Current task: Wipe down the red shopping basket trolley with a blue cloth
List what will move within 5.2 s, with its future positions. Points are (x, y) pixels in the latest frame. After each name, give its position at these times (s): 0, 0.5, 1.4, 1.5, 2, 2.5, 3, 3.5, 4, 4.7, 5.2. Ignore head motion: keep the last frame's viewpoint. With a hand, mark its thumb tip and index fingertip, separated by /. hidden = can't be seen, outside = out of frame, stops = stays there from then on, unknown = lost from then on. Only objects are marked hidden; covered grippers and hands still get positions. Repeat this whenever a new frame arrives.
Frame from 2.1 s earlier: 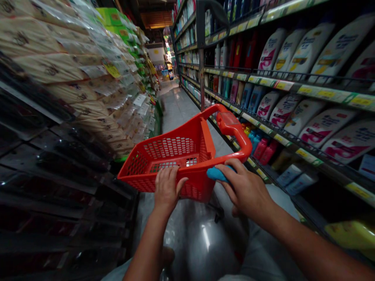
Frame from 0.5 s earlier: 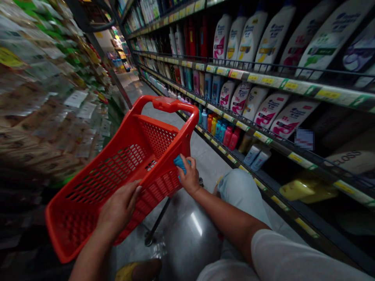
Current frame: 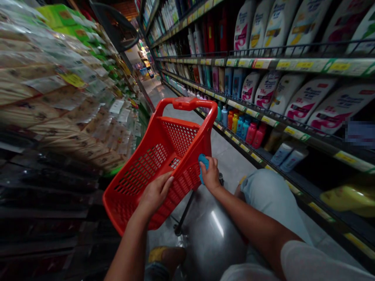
red shopping basket trolley: (164, 160) (163, 159) (169, 154) (170, 151) (173, 148) (176, 147) (176, 149) (174, 149) (175, 147) stops
blue cloth: (203, 165) (208, 153) (203, 153) (190, 160) (182, 170) (204, 165) (196, 166) (179, 180) (179, 209) (200, 185) (209, 180)
left hand: (172, 178)/(174, 173) (172, 179)/(174, 172) (174, 172)/(174, 167) (174, 171)/(175, 167) (174, 167)/(177, 167) (176, 164)/(177, 164) (164, 186)/(164, 193) (163, 188)/(159, 206) (170, 180)/(167, 197) (179, 192)/(170, 195) (173, 185)/(170, 187)
right hand: (200, 161)/(202, 156) (209, 150)/(212, 146) (201, 154)/(204, 149) (190, 159)/(192, 151) (183, 171)/(183, 163) (203, 163)/(204, 161) (196, 164)/(199, 160) (177, 184)/(180, 175) (180, 201)/(182, 192) (198, 178)/(200, 173) (208, 172)/(212, 166)

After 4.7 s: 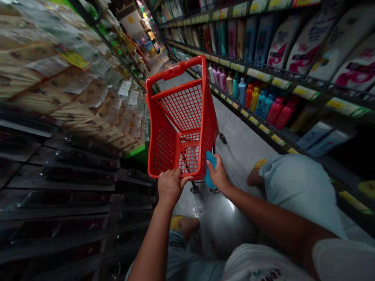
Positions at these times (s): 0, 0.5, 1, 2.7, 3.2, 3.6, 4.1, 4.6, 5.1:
red shopping basket trolley: (183, 129) (180, 128) (175, 132) (156, 135) (156, 141) (152, 145) (150, 153) (147, 156) (149, 159)
blue cloth: (210, 168) (220, 163) (220, 166) hidden (223, 164) (225, 154) (214, 131) (200, 136) (178, 152)
left hand: (189, 174)/(181, 176) (182, 167)/(180, 169) (192, 166)/(191, 168) (203, 164)/(201, 152) (195, 154)/(191, 152) (181, 155)/(178, 147) (170, 160)/(175, 151) (146, 174)/(155, 168) (133, 180)/(141, 176)
right hand: (209, 161)/(211, 156) (219, 155)/(224, 149) (223, 156)/(227, 152) unknown

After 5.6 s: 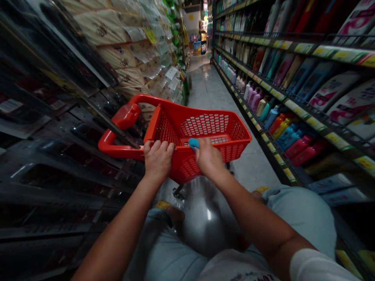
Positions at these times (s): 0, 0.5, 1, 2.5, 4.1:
red shopping basket trolley: (182, 137) (183, 140) (183, 142) (201, 160) hidden
blue cloth: (194, 144) (235, 139) (219, 146) (172, 165) (173, 134)
left hand: (170, 148)/(175, 150) (165, 152)/(164, 151) (167, 156)/(166, 154) (148, 150)/(156, 153) unknown
right hand: (198, 148)/(200, 143) (232, 143)/(234, 140) (215, 147)/(216, 142) (166, 160)/(162, 157) (173, 139)/(171, 130)

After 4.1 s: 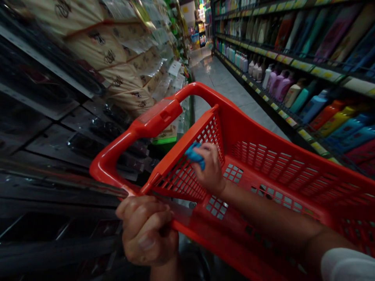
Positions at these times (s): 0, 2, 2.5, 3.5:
blue cloth: (195, 155) (203, 191) (216, 176) (225, 173)
right hand: (196, 163)/(192, 151) (209, 192)/(203, 185) (223, 177)/(221, 174) (231, 177)/(228, 178)

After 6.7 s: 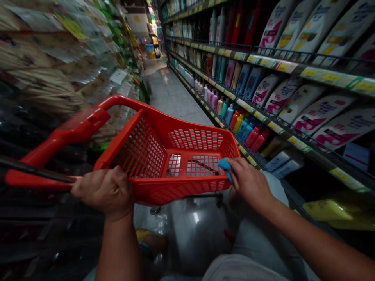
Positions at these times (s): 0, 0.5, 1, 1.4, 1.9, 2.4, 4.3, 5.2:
red shopping basket trolley: (161, 158) (158, 158) (152, 154) (156, 150) (156, 147) (157, 146) (170, 135) (160, 137)
blue cloth: (226, 166) (194, 162) (170, 165) (158, 170) (196, 151) (175, 177) (198, 160) (206, 141)
left hand: (118, 171)/(117, 182) (132, 189)/(129, 186) (77, 197)/(43, 189) (100, 196)/(81, 191) (108, 196)/(96, 191) (118, 190)/(111, 181) (176, 164)/(171, 165) (174, 169)/(157, 146)
right hand: (231, 172)/(225, 163) (200, 166)/(197, 159) (180, 166)/(174, 157) (163, 179)/(156, 166) (199, 151)/(202, 143) (181, 171)/(181, 163) (198, 154)/(198, 144) (205, 145)/(201, 135)

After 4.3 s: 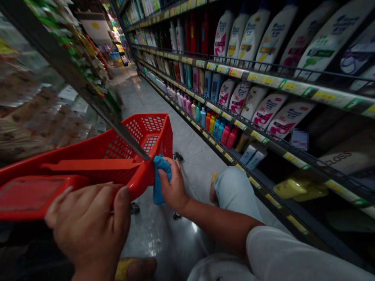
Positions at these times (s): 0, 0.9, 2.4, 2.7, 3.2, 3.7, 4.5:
red shopping basket trolley: (117, 160) (104, 165) (124, 168) (134, 163) (148, 156) (141, 159) (131, 169)
blue cloth: (161, 176) (157, 159) (139, 188) (171, 170) (186, 179) (207, 148) (183, 150)
left hand: (126, 190)/(124, 191) (127, 194)/(100, 175) (128, 237)/(101, 219) (132, 223)/(127, 189) (147, 194)/(136, 176) (155, 180)/(142, 170) (137, 185)/(138, 186)
right hand: (159, 170)/(160, 159) (154, 164)/(153, 154) (143, 186)/(139, 174) (170, 170)/(168, 158) (183, 175)/(179, 163) (202, 148)/(203, 137) (182, 156)/(181, 149)

